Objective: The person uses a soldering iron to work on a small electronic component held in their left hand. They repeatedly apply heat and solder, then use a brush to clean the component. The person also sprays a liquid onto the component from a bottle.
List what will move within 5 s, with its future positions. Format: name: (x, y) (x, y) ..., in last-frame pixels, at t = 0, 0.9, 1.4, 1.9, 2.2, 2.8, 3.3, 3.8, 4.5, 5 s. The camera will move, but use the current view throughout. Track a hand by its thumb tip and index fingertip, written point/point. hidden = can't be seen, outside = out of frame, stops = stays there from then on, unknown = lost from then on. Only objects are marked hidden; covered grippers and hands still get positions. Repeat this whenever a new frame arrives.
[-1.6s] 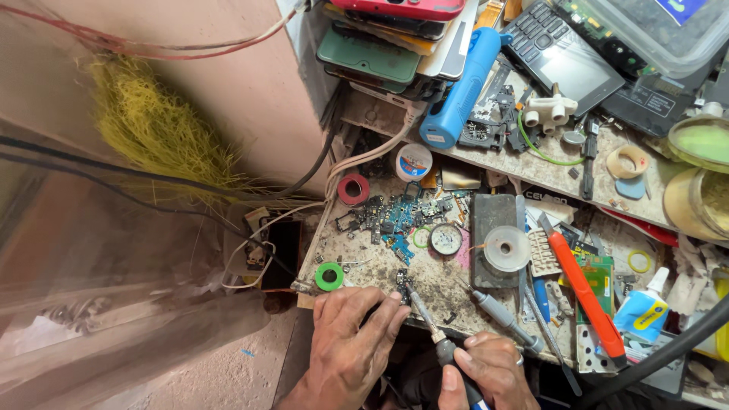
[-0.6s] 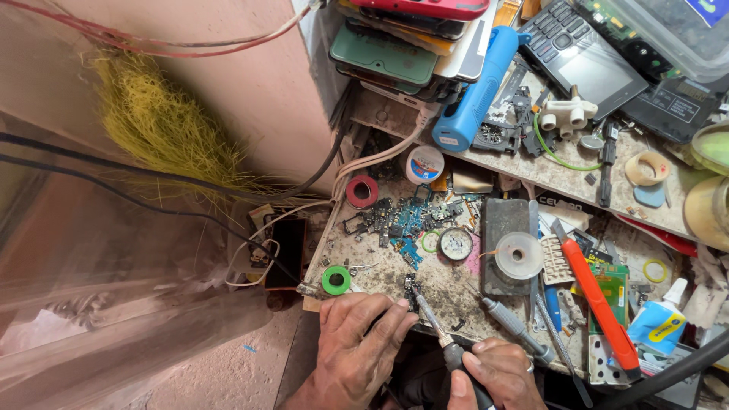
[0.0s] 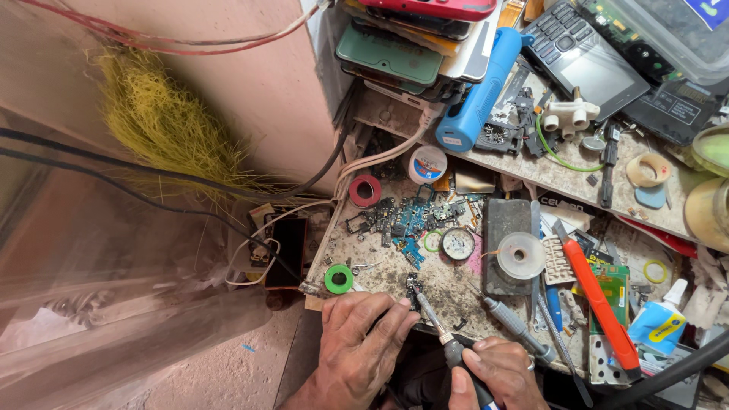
blue-handled soldering iron: (460, 362) (465, 365) (461, 364) (463, 367) (462, 365) (461, 370) (470, 373) (463, 370) (466, 375) (466, 375)
left hand: (414, 321)/(408, 299) (413, 325)/(406, 302) (413, 324)/(406, 303) (412, 328)/(405, 308) (412, 328)/(405, 309) (410, 333)/(405, 314) stops
right hand: (461, 363)/(471, 357) (468, 363)/(476, 354) (460, 364)/(470, 355) (464, 366)/(477, 360) (463, 366)/(475, 356) (462, 367)/(471, 364) (473, 372)/(482, 362) (463, 368)/(474, 362) (468, 373)/(477, 366) (468, 374)/(478, 367)

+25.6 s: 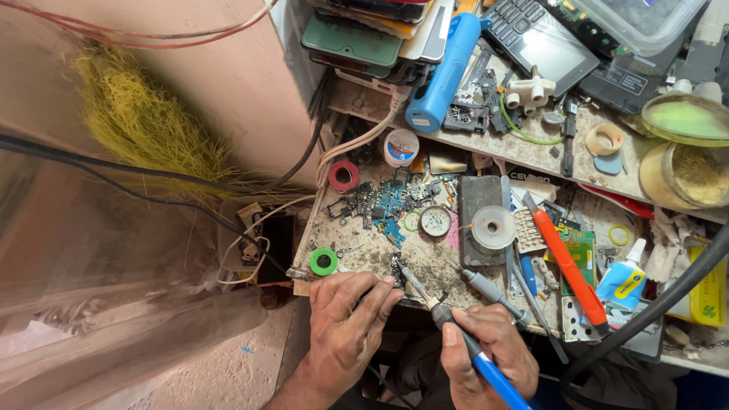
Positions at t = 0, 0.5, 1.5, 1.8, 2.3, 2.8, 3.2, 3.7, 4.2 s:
blue-handled soldering iron: (452, 327) (461, 330) (453, 331) (453, 331) (455, 331) (460, 333) (473, 362) outside outside
left hand: (400, 298)/(393, 277) (400, 297)/(394, 278) (399, 299)/(392, 279) (399, 299)/(392, 279) (399, 297)/(392, 278) (400, 298)/(392, 281) (394, 368)/(380, 361) outside outside
right hand: (448, 325)/(460, 315) (462, 328)/(471, 320) (451, 328)/(463, 318) (451, 328)/(463, 318) (453, 326)/(465, 319) (459, 332)/(470, 321) (470, 359)/(479, 347) outside outside

